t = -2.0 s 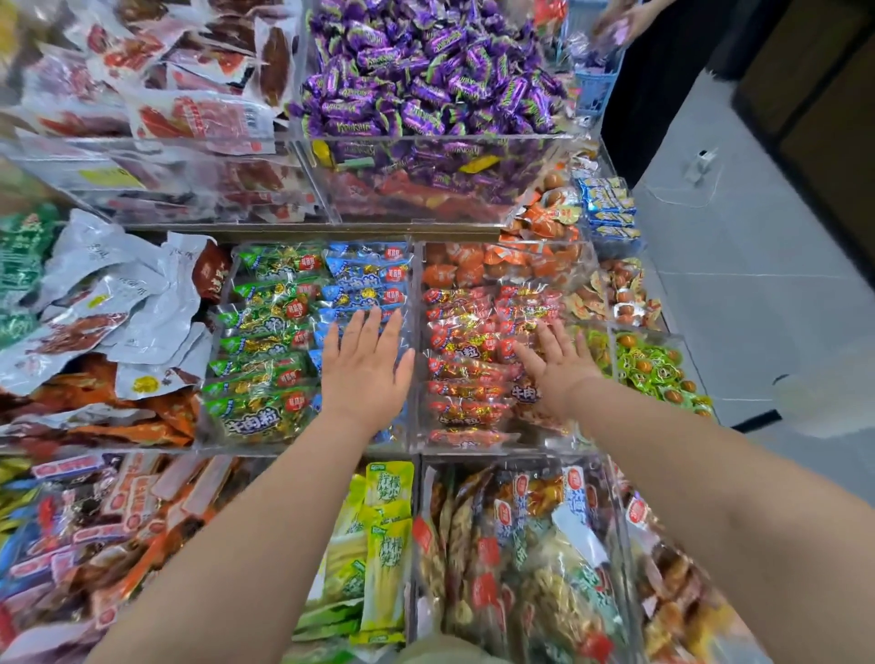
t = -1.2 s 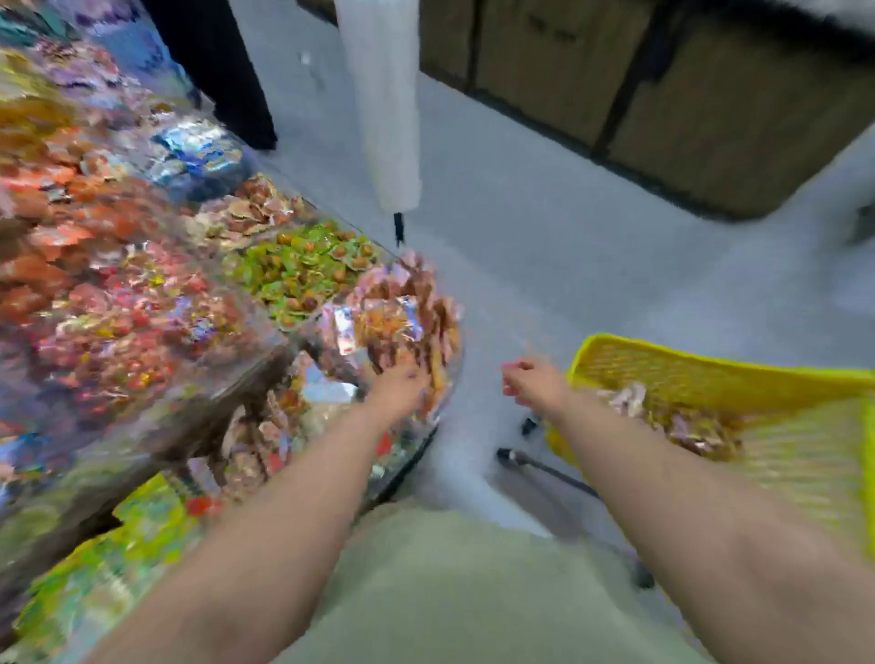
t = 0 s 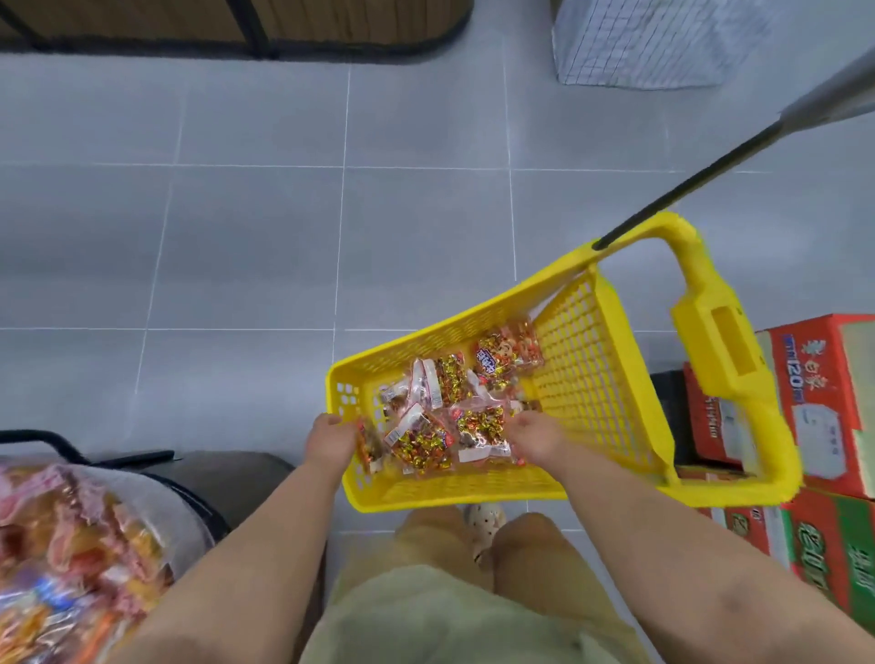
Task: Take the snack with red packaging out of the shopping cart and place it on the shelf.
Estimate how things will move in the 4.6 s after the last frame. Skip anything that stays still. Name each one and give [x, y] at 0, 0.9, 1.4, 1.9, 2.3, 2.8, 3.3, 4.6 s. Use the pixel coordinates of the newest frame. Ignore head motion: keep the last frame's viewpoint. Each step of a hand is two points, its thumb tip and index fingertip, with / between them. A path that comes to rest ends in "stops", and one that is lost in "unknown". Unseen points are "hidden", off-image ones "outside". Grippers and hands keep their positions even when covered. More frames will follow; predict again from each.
red beef-cube snack packet: [420, 441] [418, 440] [428, 417] [414, 434] [418, 432] hidden hidden hidden
red beef-cube snack packet: [481, 430] hidden hidden [480, 434] [480, 421] [425, 431] [412, 434] outside
red beef-cube snack packet: hidden hidden hidden hidden hidden [494, 430] [490, 429] outside
left hand: [354, 427]/[347, 425] [337, 401]/[343, 413] [411, 397]/[412, 393] [403, 419]/[401, 415] [403, 412]/[397, 414] [430, 423]/[417, 419] [412, 420]/[395, 419] outside
right hand: [511, 423]/[512, 445] [432, 432]/[441, 420] [454, 416]/[453, 418] [486, 421]/[500, 415] [494, 416]/[496, 418] [494, 401]/[510, 397] [488, 422]/[501, 410] outside

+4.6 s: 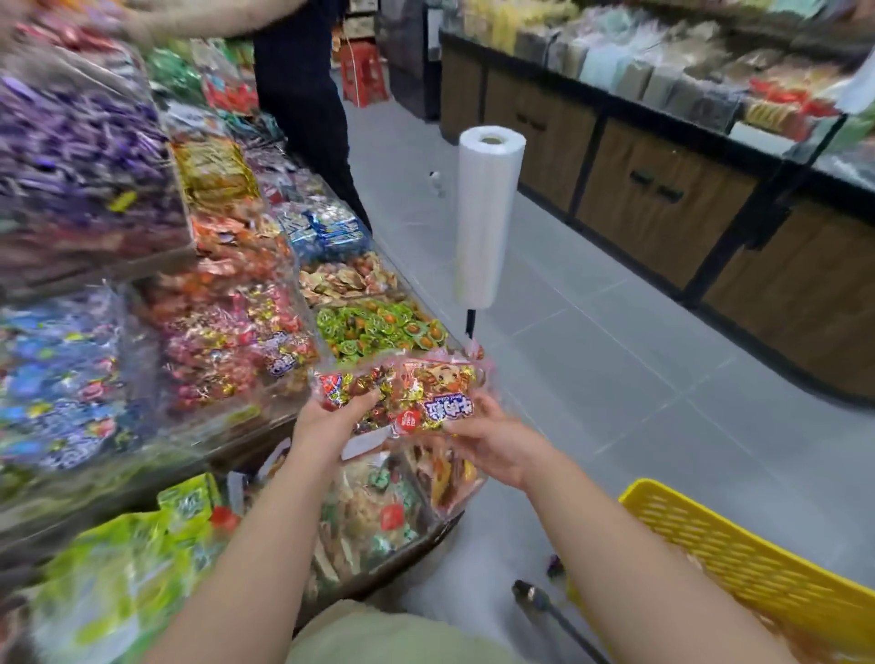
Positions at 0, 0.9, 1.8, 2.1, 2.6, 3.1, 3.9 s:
red beef-cube snack packet: hidden hidden hidden hidden hidden [168, 384] [143, 391]
red beef-cube snack packet: [355, 401] [129, 386] [153, 354] [147, 354] [173, 352] [243, 283] [271, 353]
red beef-cube snack packet: [435, 392] [269, 333] stops
left hand: [379, 385]/[354, 382] [132, 367]/[100, 386] [157, 339]/[141, 349] [151, 337]/[136, 348] [135, 314]/[126, 356] [132, 357]/[126, 374] [104, 371]/[106, 389]
right hand: [443, 430]/[454, 395] [243, 324]/[244, 325] [303, 369]/[252, 330] [302, 368]/[249, 326] [188, 302]/[190, 302] [253, 285]/[253, 272] [273, 358]/[274, 349]

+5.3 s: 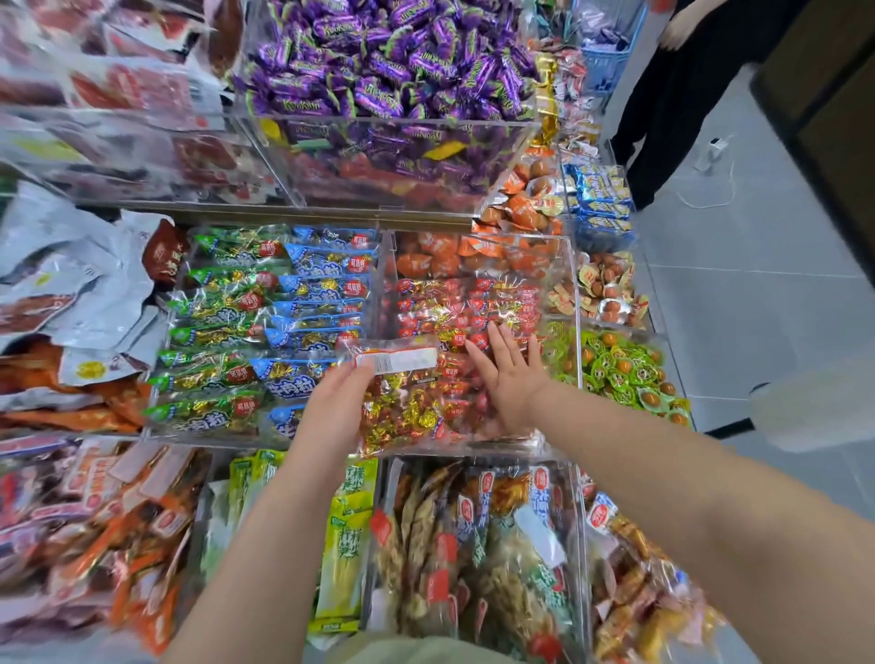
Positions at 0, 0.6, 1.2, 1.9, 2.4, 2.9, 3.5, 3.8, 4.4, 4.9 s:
red beef-cube snack packet: [401, 394] [501, 411] [520, 394] [499, 416] [495, 422] [498, 425] [501, 425] hidden hidden hidden
left hand: [369, 356]/[380, 353] [475, 381]/[481, 395] [491, 398]/[488, 380] [475, 438]/[444, 363] [472, 434]/[444, 363] [472, 432]/[442, 364] [477, 454]/[447, 380] [469, 454]/[460, 402] outside outside
right hand: [483, 423]/[472, 334] [518, 399]/[505, 380] [532, 387]/[548, 325] [541, 416]/[522, 410] [510, 417]/[485, 401] [484, 443]/[506, 426] [500, 421]/[506, 388] [581, 479]/[564, 462] outside outside

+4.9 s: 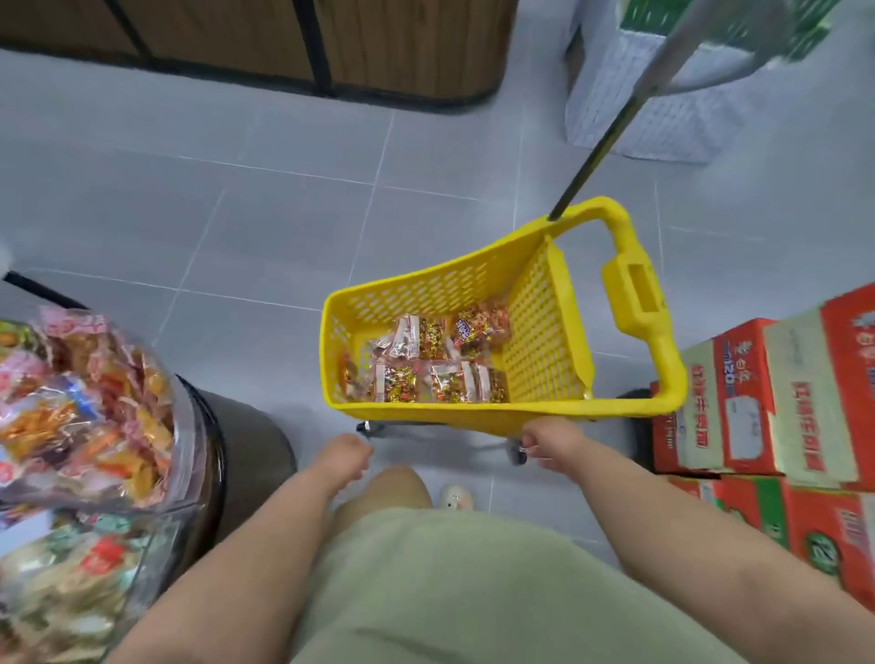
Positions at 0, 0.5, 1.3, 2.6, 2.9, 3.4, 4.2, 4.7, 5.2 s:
red beef-cube snack packet: [473, 326] [473, 326] [468, 322] [474, 321] [442, 346] [425, 351] [426, 361] hidden hidden
red beef-cube snack packet: hidden hidden [476, 260] [476, 260] [476, 260] [479, 286] [434, 297] [411, 317] [407, 314]
red beef-cube snack packet: [492, 385] [492, 385] [492, 385] [492, 385] [492, 385] [492, 385] [493, 378] [493, 373] [502, 359]
left hand: [364, 455]/[368, 466] [342, 335]/[340, 346] [442, 385]/[425, 410] [432, 347]/[422, 370] [435, 333]/[426, 328] [419, 335]/[401, 329] [414, 317]/[405, 335] [404, 340]/[376, 353] [402, 336]/[372, 346]
right hand: [530, 439]/[525, 438] [482, 345]/[479, 348] [474, 324]/[486, 324] [475, 319]/[485, 315] [446, 331]/[446, 337] [484, 301]/[494, 288] [449, 347]/[448, 333] [475, 368]/[500, 356] [496, 357]/[502, 353]

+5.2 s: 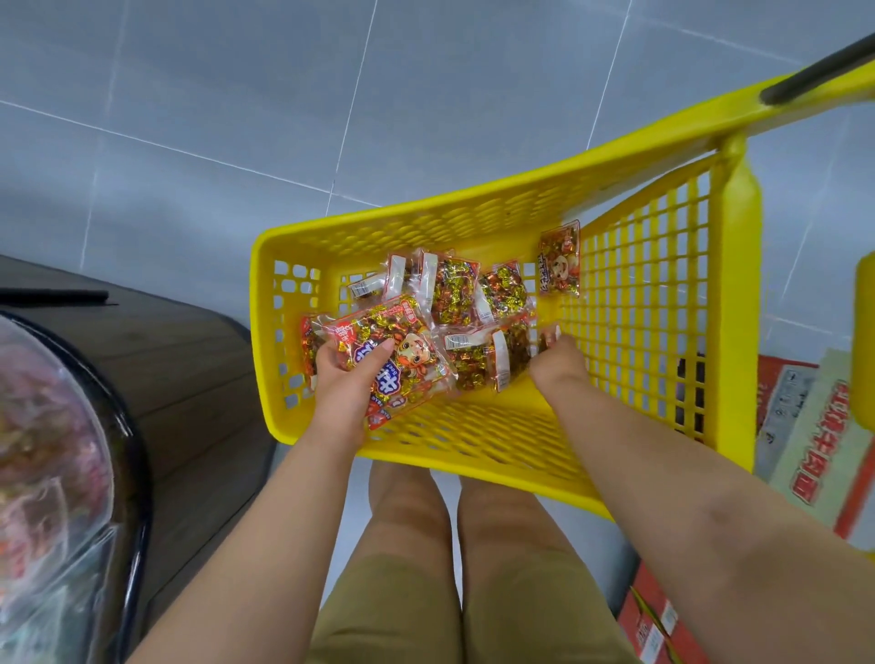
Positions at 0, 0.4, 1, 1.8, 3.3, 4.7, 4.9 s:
red beef-cube snack packet: [388, 355] [216, 437] outside hidden hidden hidden hidden
red beef-cube snack packet: [550, 345] [514, 356] hidden hidden outside hidden outside
left hand: [389, 339]/[345, 332] [268, 361]/[233, 350] outside outside outside unknown
right hand: [543, 356]/[552, 343] [542, 318]/[537, 310] outside outside outside outside outside

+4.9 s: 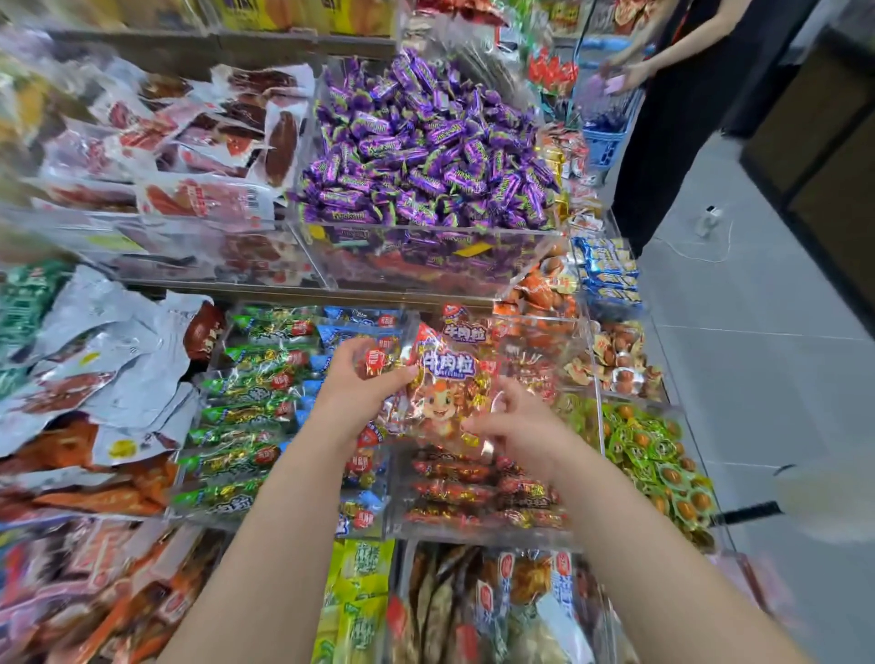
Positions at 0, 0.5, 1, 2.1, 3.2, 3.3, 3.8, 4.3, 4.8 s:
red beef-cube snack packet: [387, 390] [378, 394] [387, 398] [462, 358] [463, 354] [465, 353] [459, 358] [459, 358] hidden
red beef-cube snack packet: [450, 383] [461, 349] [459, 349] hidden hidden hidden hidden hidden hidden
left hand: [414, 363]/[376, 337] [373, 357]/[340, 342] [384, 362]/[351, 348] [414, 371]/[396, 335] [458, 358]/[437, 306] [453, 358]/[436, 302] [471, 460]/[466, 467] outside outside
right hand: [458, 424]/[474, 384] [473, 353]/[489, 331] [461, 356]/[490, 331] [477, 375]/[489, 356] [460, 368]/[490, 330] [471, 365]/[507, 334] [557, 458]/[553, 445] outside outside

